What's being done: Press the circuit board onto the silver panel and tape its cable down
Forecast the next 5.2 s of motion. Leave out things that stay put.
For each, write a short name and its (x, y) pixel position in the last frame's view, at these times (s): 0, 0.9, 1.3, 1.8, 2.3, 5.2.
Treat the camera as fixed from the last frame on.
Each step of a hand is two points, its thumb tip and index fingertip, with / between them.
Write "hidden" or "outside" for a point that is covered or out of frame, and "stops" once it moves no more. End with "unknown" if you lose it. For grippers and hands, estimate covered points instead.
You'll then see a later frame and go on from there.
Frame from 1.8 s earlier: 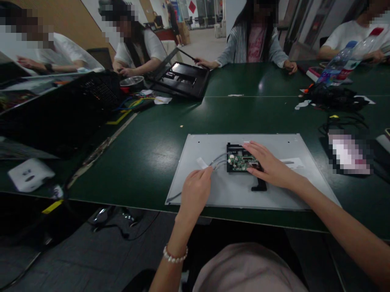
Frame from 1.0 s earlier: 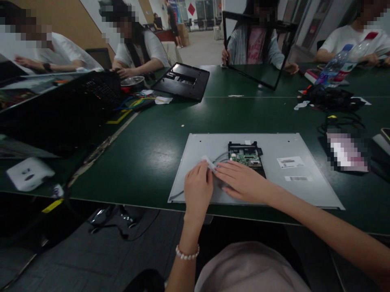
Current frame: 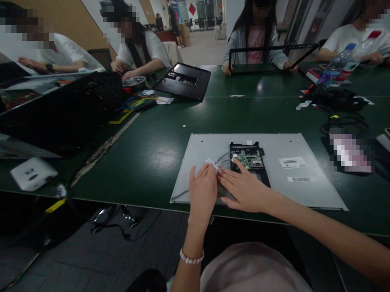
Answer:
long white tape strip: (211, 164) (215, 167) (164, 161) stops
left hand: (213, 174)/(218, 168) (215, 172)/(215, 163) (200, 183)/(197, 172) (194, 180)/(189, 170) (206, 192)/(207, 183) unknown
right hand: (220, 200)/(216, 180) (319, 158)/(314, 147) (323, 162)/(319, 151) (323, 156)/(314, 149) (314, 160)/(308, 149) unknown

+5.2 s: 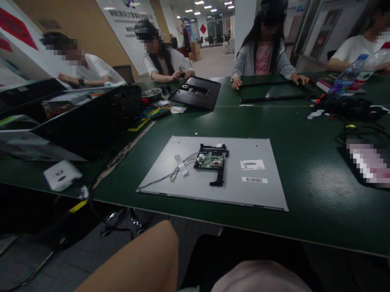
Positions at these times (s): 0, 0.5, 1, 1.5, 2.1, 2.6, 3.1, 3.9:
silver panel: (216, 170) (216, 170) (214, 173) (198, 169) (183, 165) stops
green circuit board in black bracket: (211, 158) (211, 158) (211, 158) (211, 158) (211, 158) (211, 158) (178, 153) (170, 140)

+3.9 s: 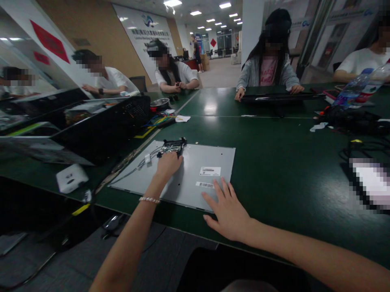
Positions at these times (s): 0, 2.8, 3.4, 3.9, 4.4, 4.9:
green circuit board in black bracket: (171, 149) (172, 159) stops
right hand: (204, 218)/(203, 194) (204, 218)/(201, 195) (203, 220)/(201, 198) (219, 213)/(215, 189) (244, 173)/(240, 163) (245, 174)/(241, 165)

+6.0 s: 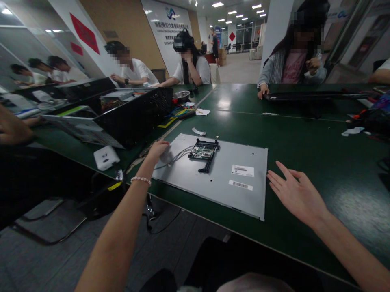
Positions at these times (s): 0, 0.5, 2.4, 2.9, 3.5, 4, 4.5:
silver panel: (212, 169) (220, 173) (285, 192) (292, 193) (294, 187) stops
green circuit board in black bracket: (204, 151) (204, 151) (204, 151) (204, 151) (204, 151) (274, 167) (283, 173)
left hand: (169, 147)/(171, 145) (172, 145)/(174, 145) (218, 168)/(217, 158) (225, 172)/(223, 160) (227, 173)/(224, 162) (228, 173)/(227, 164) (230, 175)/(231, 170)
right hand: (287, 169)/(278, 163) (304, 174)/(291, 165) (368, 201)/(359, 194) (351, 200)/(358, 188) (312, 188)/(313, 159) (280, 182)/(280, 147) (288, 188)/(289, 154)

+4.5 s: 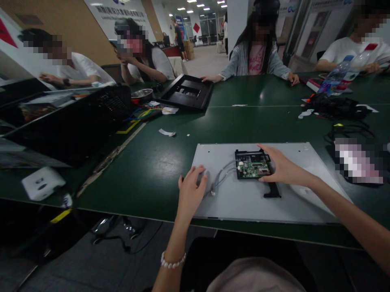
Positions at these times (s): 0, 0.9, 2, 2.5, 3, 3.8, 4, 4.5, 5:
long white tape strip: (167, 133) (167, 133) hidden (170, 126) (177, 130) (181, 131) stops
small white tape piece: hidden hidden hidden hidden hidden (231, 142) (240, 147) (241, 151) (242, 151)
left hand: (204, 177)/(207, 171) (243, 185)/(245, 151) (175, 136)/(174, 133) (174, 134)/(174, 136) (182, 137)/(185, 137) (227, 143)/(232, 144) (237, 148)/(241, 149) (238, 152)/(241, 154) (237, 154)/(240, 155)
right hand: (260, 178)/(257, 146) (263, 181)/(261, 152) (268, 164)/(262, 154) (265, 163)/(259, 153) (266, 163)/(260, 153) (266, 162)/(260, 152) (265, 162)/(258, 148) (258, 176)/(256, 149) (258, 177)/(258, 150)

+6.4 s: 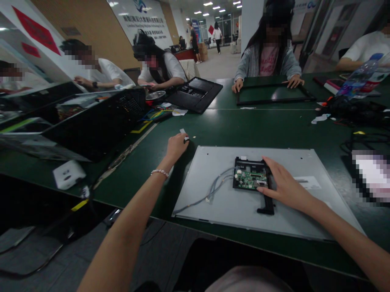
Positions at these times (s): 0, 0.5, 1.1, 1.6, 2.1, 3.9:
long white tape strip: (183, 134) (191, 136) (215, 173) (216, 178) (216, 181) (218, 184)
left hand: (188, 141)/(189, 138) (188, 134)/(189, 134) (216, 184)/(220, 188) (226, 193)/(227, 195) (215, 185)/(218, 178) (191, 186)/(189, 176)
right hand: (260, 186)/(262, 158) (260, 187)/(262, 157) (262, 181)/(264, 154) (245, 198)/(233, 182) (230, 206)/(220, 193) (364, 197)/(348, 179)

